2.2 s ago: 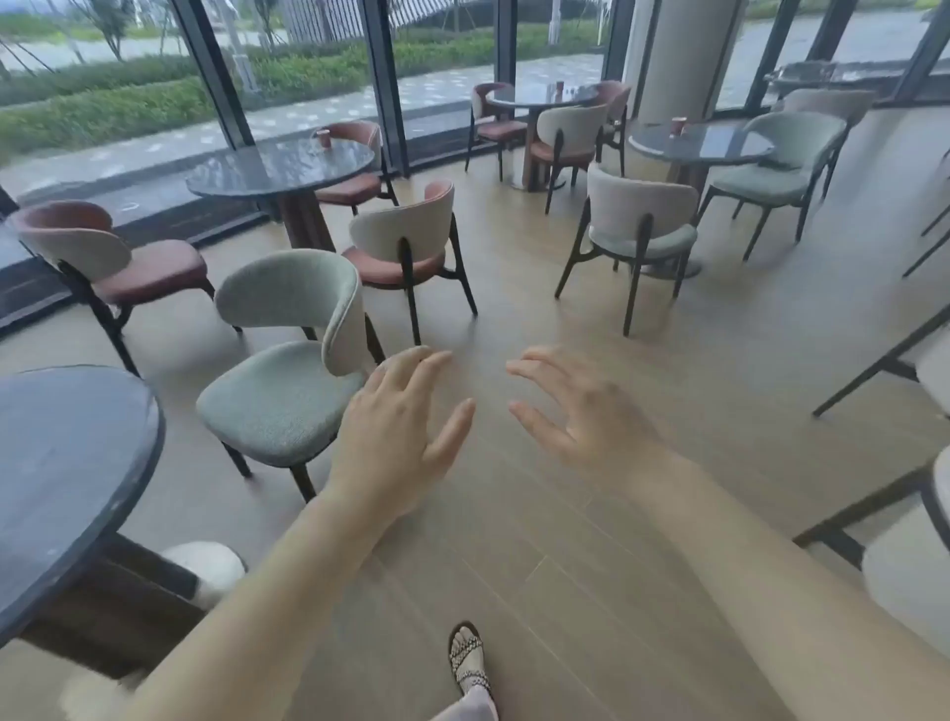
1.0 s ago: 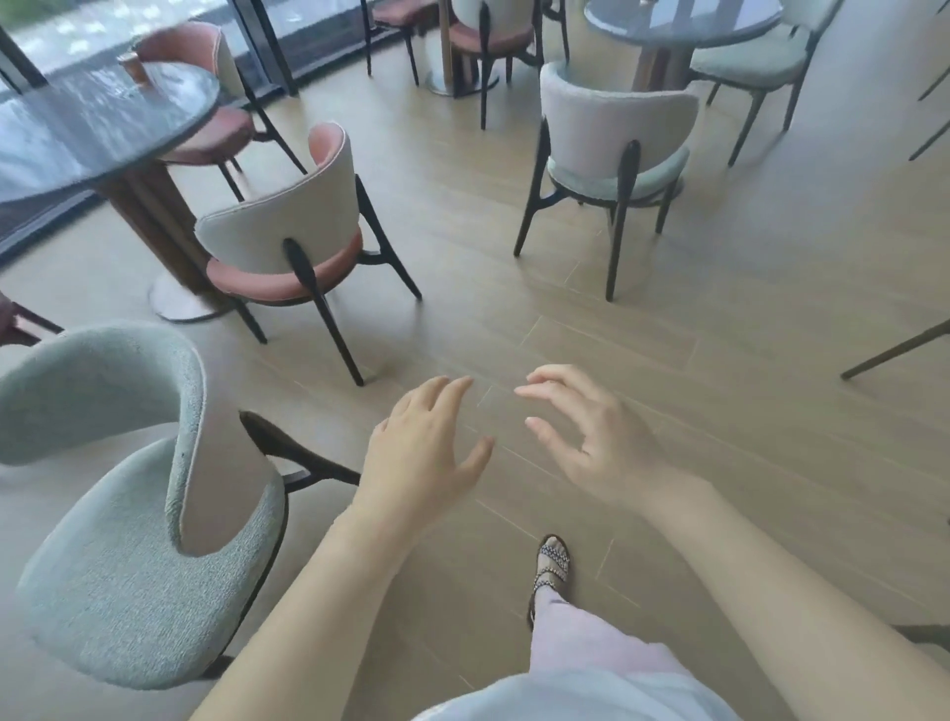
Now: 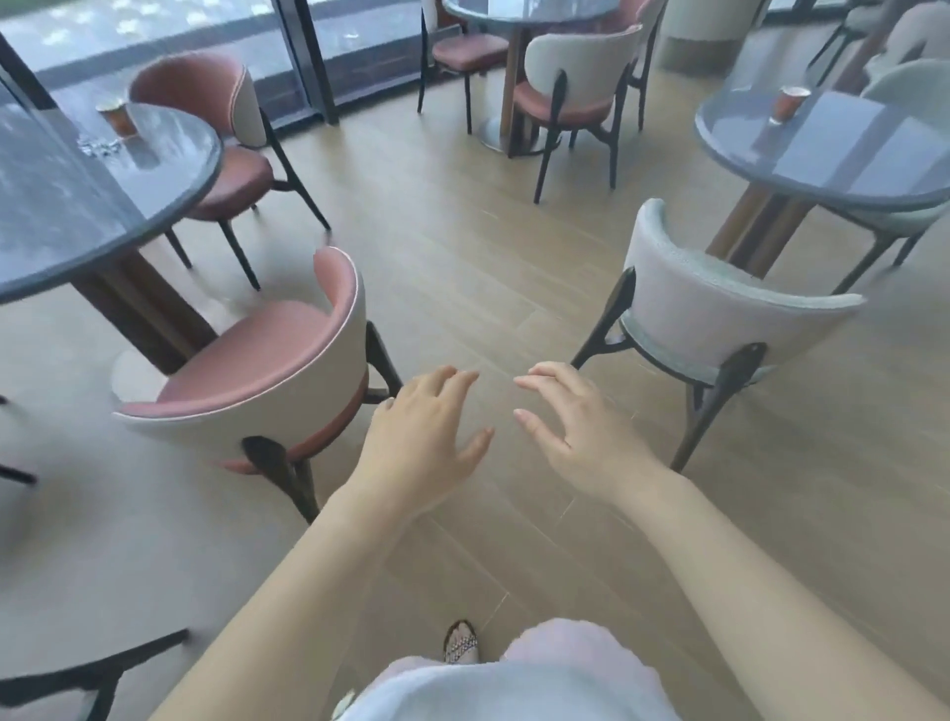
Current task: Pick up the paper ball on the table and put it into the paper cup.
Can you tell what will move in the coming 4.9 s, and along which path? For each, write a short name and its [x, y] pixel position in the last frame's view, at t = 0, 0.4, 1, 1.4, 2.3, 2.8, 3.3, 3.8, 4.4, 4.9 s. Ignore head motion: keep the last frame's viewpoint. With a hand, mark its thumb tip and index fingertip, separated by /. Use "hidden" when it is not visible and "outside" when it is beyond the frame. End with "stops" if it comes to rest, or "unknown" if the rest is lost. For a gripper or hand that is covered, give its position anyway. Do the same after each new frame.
red paper cup: [117, 119] [117, 119] [117, 119] [117, 119] [117, 119] [117, 119] [117, 119] [115, 115] [114, 130] [56, 131]
left hand: [492, 423]/[476, 365] [528, 258]/[519, 229] [547, 144]/[538, 136] [506, 101]/[499, 97] [345, 51]/[332, 52] [255, 61]/[238, 66] [141, 76]/[130, 80] [113, 85]/[105, 88] [95, 104]/[100, 108] [61, 111]/[58, 107]
right hand: [520, 409]/[518, 379] [546, 250]/[545, 242] [559, 133]/[554, 138] [512, 91]/[510, 97] [349, 60]/[339, 56] [253, 63]/[240, 63] [149, 71]/[133, 68] [126, 89]/[112, 89] [104, 91]/[88, 97] [80, 101]/[63, 106]

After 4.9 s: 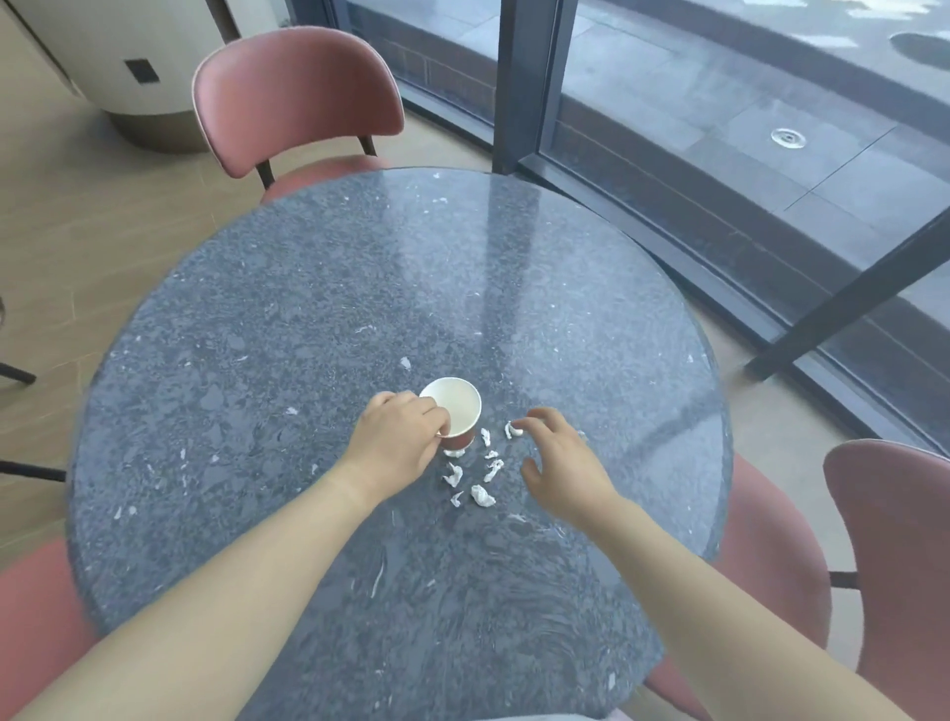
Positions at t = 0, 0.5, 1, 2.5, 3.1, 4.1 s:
red paper cup: [453, 412] [416, 358] [407, 345] stops
left hand: [430, 442]/[437, 437] [412, 402]/[425, 400] [413, 423]/[415, 400] [423, 440]/[430, 426] [416, 438]/[426, 415] [412, 421]/[412, 420]
right hand: [533, 455]/[516, 422] [494, 440]/[480, 421] [495, 443]/[480, 443] [491, 457]/[481, 439] [499, 461]/[485, 462] [471, 420]/[465, 411]

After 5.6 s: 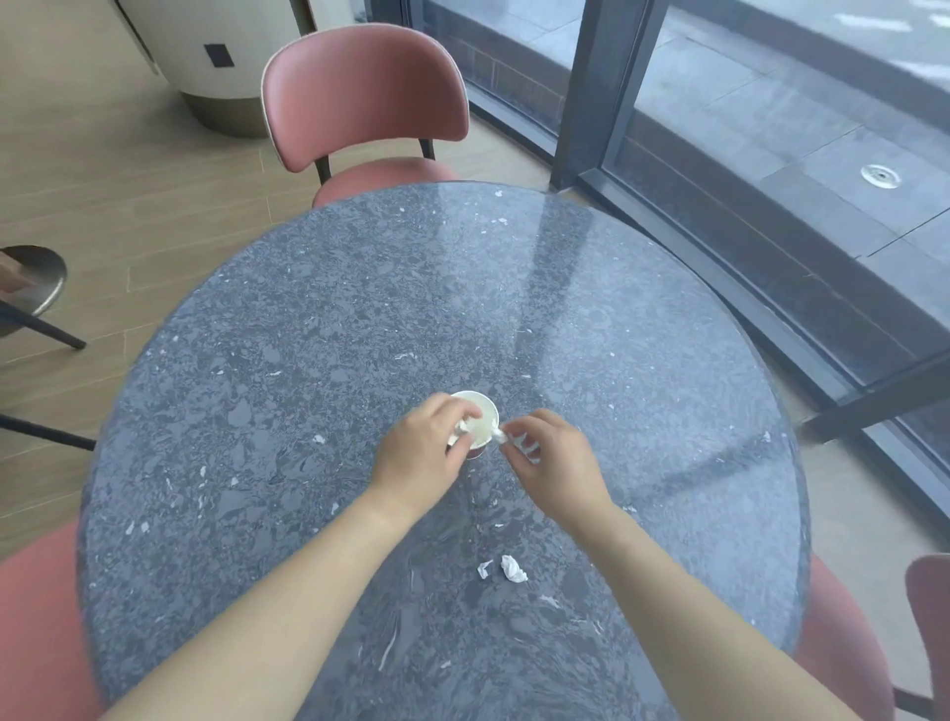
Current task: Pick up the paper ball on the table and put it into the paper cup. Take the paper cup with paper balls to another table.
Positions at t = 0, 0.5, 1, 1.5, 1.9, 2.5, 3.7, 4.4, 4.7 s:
red paper cup: [475, 421] [475, 421] [475, 421] [475, 421] [475, 421] [475, 421] [521, 474] outside outside
white paper ball: [514, 568] [514, 568] [514, 568] [514, 568] [512, 569] [500, 463] hidden hidden hidden
left hand: [471, 434]/[477, 416] [461, 478]/[465, 451] [494, 567]/[486, 549] [486, 558]/[489, 556] [510, 572]/[516, 540] [491, 465]/[487, 461] [510, 500]/[511, 441] outside outside
right hand: [500, 441]/[500, 431] [519, 499]/[513, 486] [506, 527]/[501, 518] [522, 525]/[524, 531] [526, 560]/[523, 562] [513, 460]/[516, 459] [529, 498]/[525, 490] outside outside

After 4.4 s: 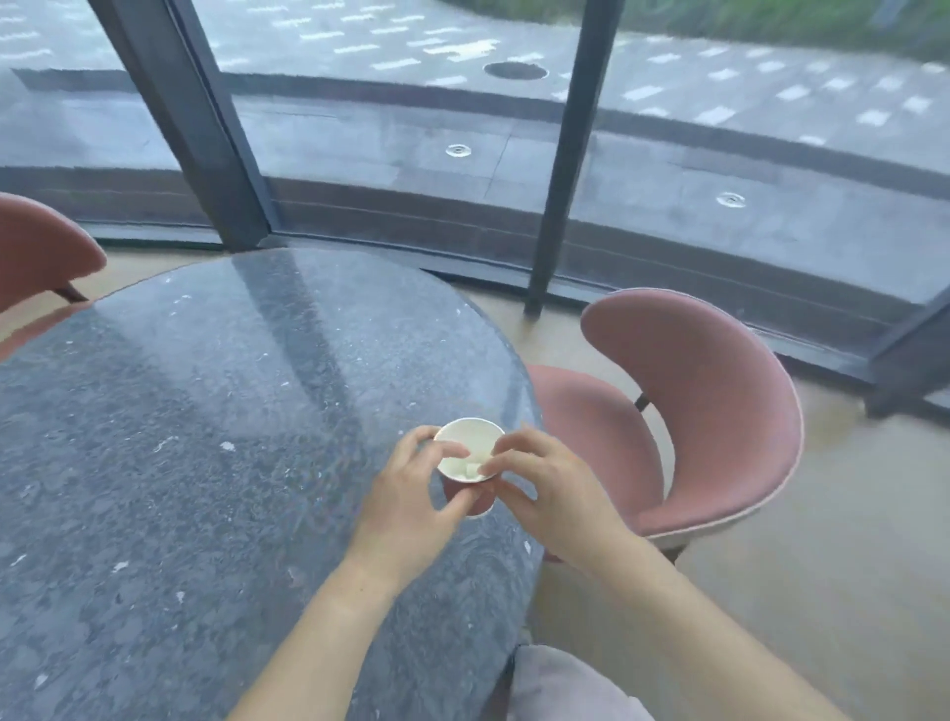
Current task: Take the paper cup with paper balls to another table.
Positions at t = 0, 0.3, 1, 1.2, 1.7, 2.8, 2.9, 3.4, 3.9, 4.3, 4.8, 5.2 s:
red paper cup: [471, 461] [622, 539] outside outside outside hidden hidden hidden hidden hidden hidden hidden
left hand: [479, 489]/[469, 456] [627, 578]/[630, 553] outside outside unknown
right hand: [487, 487]/[483, 476] [644, 570]/[640, 561] outside outside unknown

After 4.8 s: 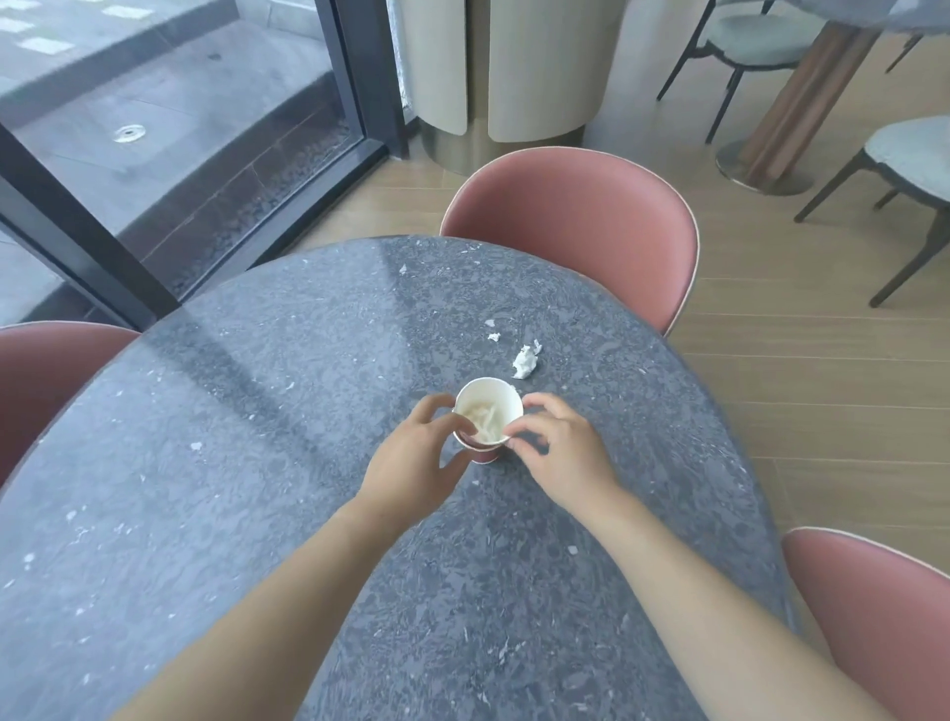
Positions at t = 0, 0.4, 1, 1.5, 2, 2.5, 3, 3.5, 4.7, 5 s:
red paper cup: [487, 413] [456, 403] [476, 410] [469, 352] [472, 363] [463, 379] [490, 359] [488, 363] [475, 379] [469, 357]
red paper cup: [484, 452] [484, 452] [472, 411] [463, 383] [465, 394] [464, 410] hidden hidden hidden hidden
large white paper ball: [525, 360] [525, 360] [525, 360] [525, 360] [525, 361] [524, 362] [524, 363] [519, 380] hidden hidden
small white paper scrap: [494, 337] [494, 337] [494, 337] [495, 333] [499, 351] [484, 355] hidden hidden hidden hidden
left hand: [473, 451]/[471, 432] [446, 442]/[437, 402] [480, 379]/[476, 385] [467, 320]/[465, 327] [469, 329]/[466, 336] [447, 377]/[453, 347] [505, 381]/[481, 327] [502, 383]/[478, 331] [491, 401]/[465, 349] [484, 377]/[458, 328]
right hand: [508, 442]/[504, 437] [482, 423]/[471, 394] [508, 404]/[499, 395] [494, 333]/[489, 323] [499, 349]/[487, 352] [473, 361]/[467, 348] [529, 368]/[525, 342] [512, 383]/[508, 377] [522, 372]/[515, 355] [513, 374]/[507, 358]

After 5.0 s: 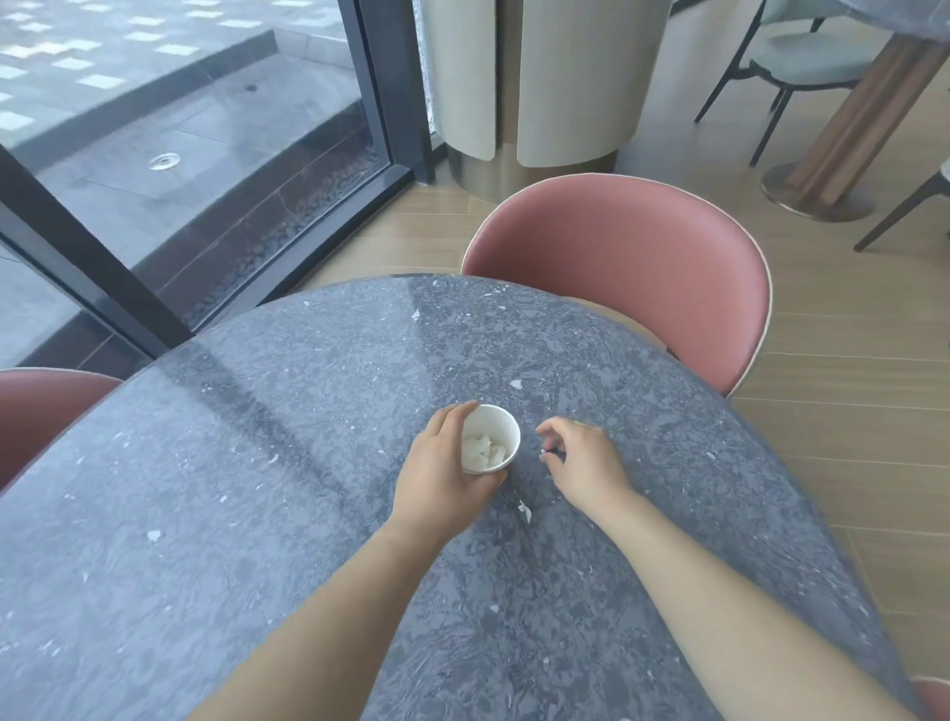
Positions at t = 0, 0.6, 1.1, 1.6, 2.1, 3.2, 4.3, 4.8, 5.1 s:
red paper cup: [488, 440] [478, 483] [478, 490] [475, 509] [484, 694] hidden hidden hidden hidden
thin white paper scrap: [524, 511] [524, 511] [524, 511] [521, 484] hidden hidden hidden hidden hidden
left hand: [507, 468]/[476, 401] [500, 515]/[465, 440] [499, 522]/[464, 445] [497, 541]/[464, 458] outside/[484, 588] unknown
right hand: [544, 455]/[536, 432] [536, 519]/[525, 500] [522, 528]/[518, 500] [526, 484]/[528, 491] [513, 689]/[491, 684] unknown

